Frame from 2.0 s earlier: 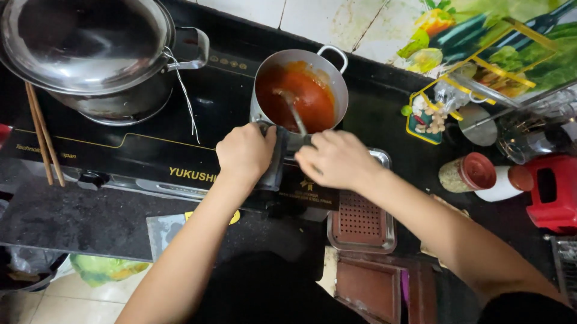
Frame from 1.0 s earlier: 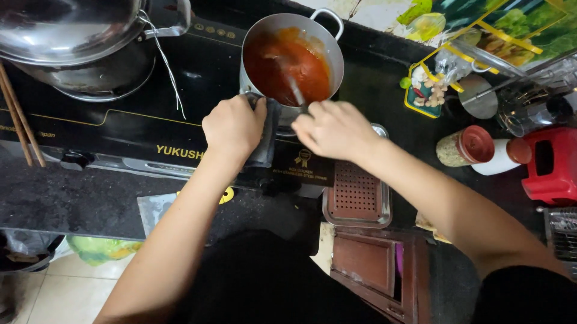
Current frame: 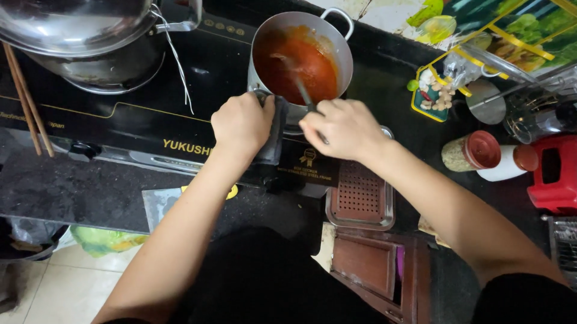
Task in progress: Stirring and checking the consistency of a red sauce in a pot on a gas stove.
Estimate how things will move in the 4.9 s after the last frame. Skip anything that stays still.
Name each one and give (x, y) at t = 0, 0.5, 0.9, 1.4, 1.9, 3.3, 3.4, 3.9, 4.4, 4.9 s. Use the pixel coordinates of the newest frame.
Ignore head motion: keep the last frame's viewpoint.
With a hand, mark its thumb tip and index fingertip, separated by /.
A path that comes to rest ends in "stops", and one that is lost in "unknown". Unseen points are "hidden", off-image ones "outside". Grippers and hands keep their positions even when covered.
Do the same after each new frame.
metal ladle with black handle: (302, 90) (301, 105) (294, 95) (315, 97) (294, 91) (300, 86) (319, 84) (295, 93) (317, 93) (301, 89)
right hand: (305, 125)/(316, 128) (298, 142)/(312, 145) (296, 133)/(313, 138) (300, 131)/(316, 137) (294, 132)/(309, 138) (297, 122)/(310, 128) (300, 119)/(315, 126) (292, 132)/(307, 138) (297, 132)/(314, 137) (296, 123)/(311, 129)

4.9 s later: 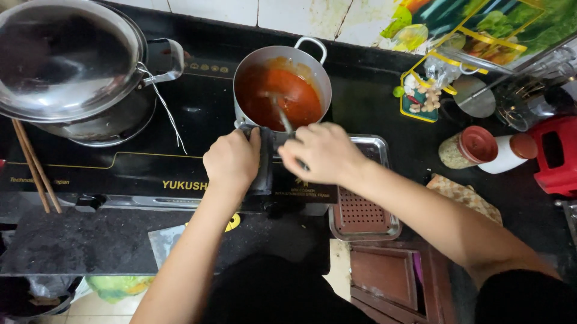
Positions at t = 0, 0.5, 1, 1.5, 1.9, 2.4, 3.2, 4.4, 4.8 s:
metal ladle with black handle: (285, 121) (305, 113) (314, 103) (331, 96) (344, 75) (344, 64) (318, 114) (312, 99) (316, 112)
left hand: (257, 129)/(243, 147) (258, 126)/(245, 144) (256, 125)/(244, 143) (257, 127)/(245, 147) (258, 128)/(247, 148) (257, 128)/(246, 148) (247, 123)/(232, 141) (258, 128)/(240, 142) (251, 129)/(235, 143)
right hand: (284, 153)/(299, 157) (297, 129)/(307, 136) (348, 94)/(339, 113) (393, 88)/(376, 99) (418, 82)/(396, 94) (405, 94)/(387, 102) (341, 117)/(337, 120) (316, 128)/(323, 124) (319, 75)/(323, 100)

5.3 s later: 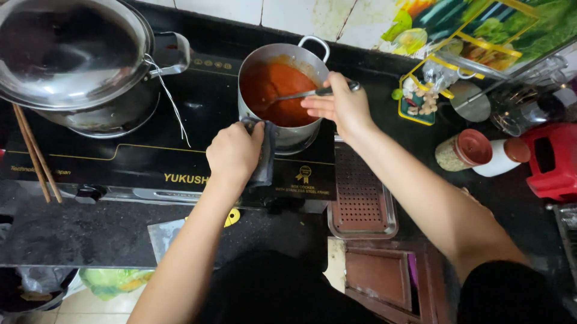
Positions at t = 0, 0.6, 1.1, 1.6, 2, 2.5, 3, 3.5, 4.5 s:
metal ladle with black handle: (302, 95) (305, 72) (306, 81) (312, 78) (303, 91) (311, 93) (321, 77) (304, 85) (294, 81)
right hand: (332, 75)/(327, 84) (320, 107)/(326, 101) (317, 122)/(320, 102) (311, 70)/(320, 71) (326, 42)/(319, 69) (364, 72)/(354, 91) (359, 93)/(349, 97) (317, 128)/(326, 116) (311, 63)/(322, 69)

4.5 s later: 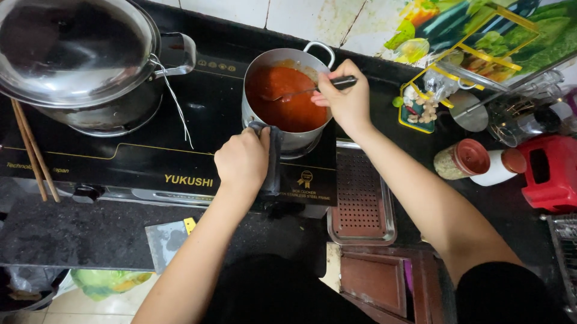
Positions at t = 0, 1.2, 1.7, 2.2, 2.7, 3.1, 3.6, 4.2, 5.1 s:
metal ladle with black handle: (302, 91) (313, 87) (309, 110) (327, 90) (301, 105) (316, 93) (321, 90) (301, 98) (301, 89)
left hand: (267, 129)/(252, 145) (267, 130)/(251, 148) (271, 132)/(254, 149) (267, 132)/(251, 148) (269, 130)/(251, 146) (268, 131)/(251, 147) (268, 128)/(252, 146) (271, 130)/(254, 146) (265, 129)/(267, 142)
right hand: (320, 73)/(331, 80) (320, 71)/(331, 76) (316, 81)/(329, 83) (329, 71)/(338, 73) (309, 79)/(318, 84) (318, 88)/(329, 89) (330, 130)/(335, 125) (299, 128)/(294, 125) (343, 118)/(334, 123)

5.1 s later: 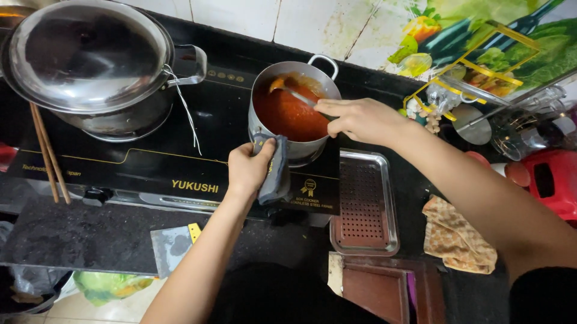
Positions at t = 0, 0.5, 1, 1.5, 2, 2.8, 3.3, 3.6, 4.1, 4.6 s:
metal ladle with black handle: (307, 101) (335, 121) (315, 118) (325, 106) (309, 105) (320, 103) (317, 122) (328, 122) (334, 109) (348, 121)
gray cloth pot holder: (275, 170) (263, 171) (269, 171) (268, 169) (267, 172) (265, 170) (266, 171) (268, 172) (272, 173) (267, 174)
left hand: (272, 139)/(273, 152) (267, 140)/(251, 160) (272, 142)/(254, 154) (272, 146)/(247, 154) (273, 141)/(262, 161) (263, 137)/(266, 154) (265, 138)/(265, 157) (268, 141)/(262, 160) (276, 143)/(259, 158) (271, 143)/(255, 158)
right hand: (347, 128)/(339, 133) (355, 134)/(350, 138) (349, 110)/(344, 106) (348, 138)/(344, 134) (350, 125)/(359, 127) (334, 80)/(326, 79) (356, 89)/(342, 106) (386, 101)/(369, 116) (345, 146)/(356, 143) (366, 110)/(380, 104)

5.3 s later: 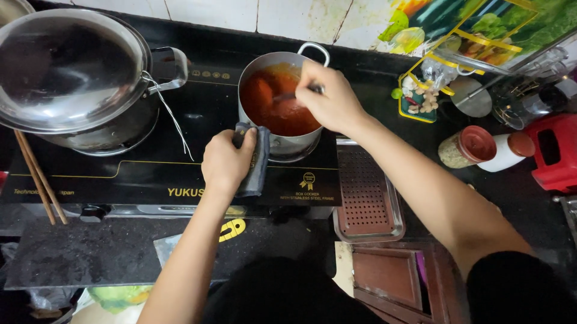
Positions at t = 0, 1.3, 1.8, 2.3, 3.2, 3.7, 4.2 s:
metal ladle with black handle: (288, 95) (320, 114) (296, 102) (319, 110) (325, 91) (325, 84) (310, 99)
right hand: (298, 90)/(305, 93) (333, 119)/(339, 115) (311, 109)/(319, 107) (368, 109)/(373, 113) (364, 125)/(374, 124) (355, 137)/(365, 138) (326, 134)/(331, 127)

